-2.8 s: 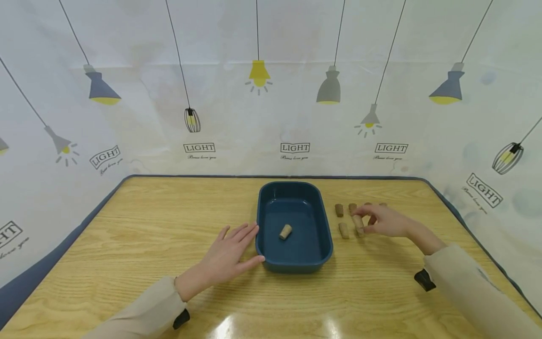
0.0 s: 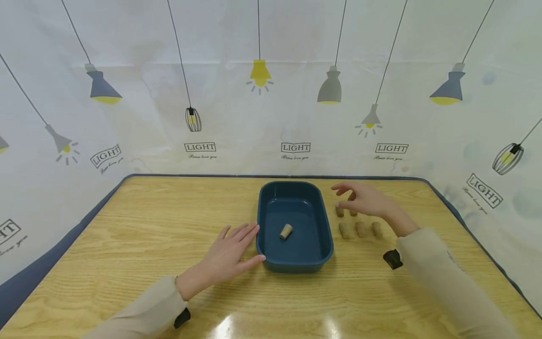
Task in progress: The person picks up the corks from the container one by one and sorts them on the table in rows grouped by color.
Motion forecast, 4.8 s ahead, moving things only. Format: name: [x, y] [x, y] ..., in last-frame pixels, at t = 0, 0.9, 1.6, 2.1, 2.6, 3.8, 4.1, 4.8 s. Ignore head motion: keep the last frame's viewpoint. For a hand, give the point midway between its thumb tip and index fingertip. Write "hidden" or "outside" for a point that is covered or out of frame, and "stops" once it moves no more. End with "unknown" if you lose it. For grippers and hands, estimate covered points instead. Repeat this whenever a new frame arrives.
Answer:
light tan cork: [286, 231] [286, 231] [286, 231] [286, 231] [285, 230] [284, 208] [288, 199] [323, 201]
right hand: [330, 195] [280, 189] [278, 208] [284, 221] [281, 225] [281, 205] [285, 197] [319, 199]

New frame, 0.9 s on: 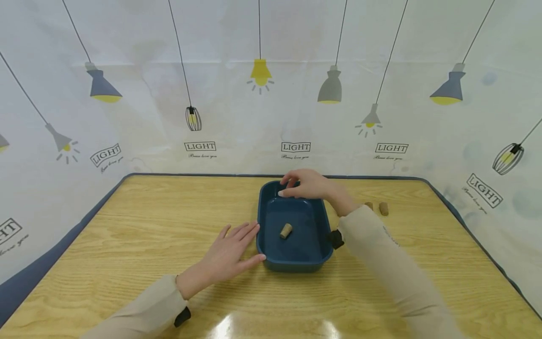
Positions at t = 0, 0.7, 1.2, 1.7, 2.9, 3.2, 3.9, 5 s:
light tan cork: [286, 231] [286, 231] [286, 231] [285, 230] [284, 207] [288, 198] [323, 201] [380, 216]
right hand: [280, 188] [278, 207] [284, 221] [281, 225] [282, 204] [286, 197] [319, 199] [372, 213]

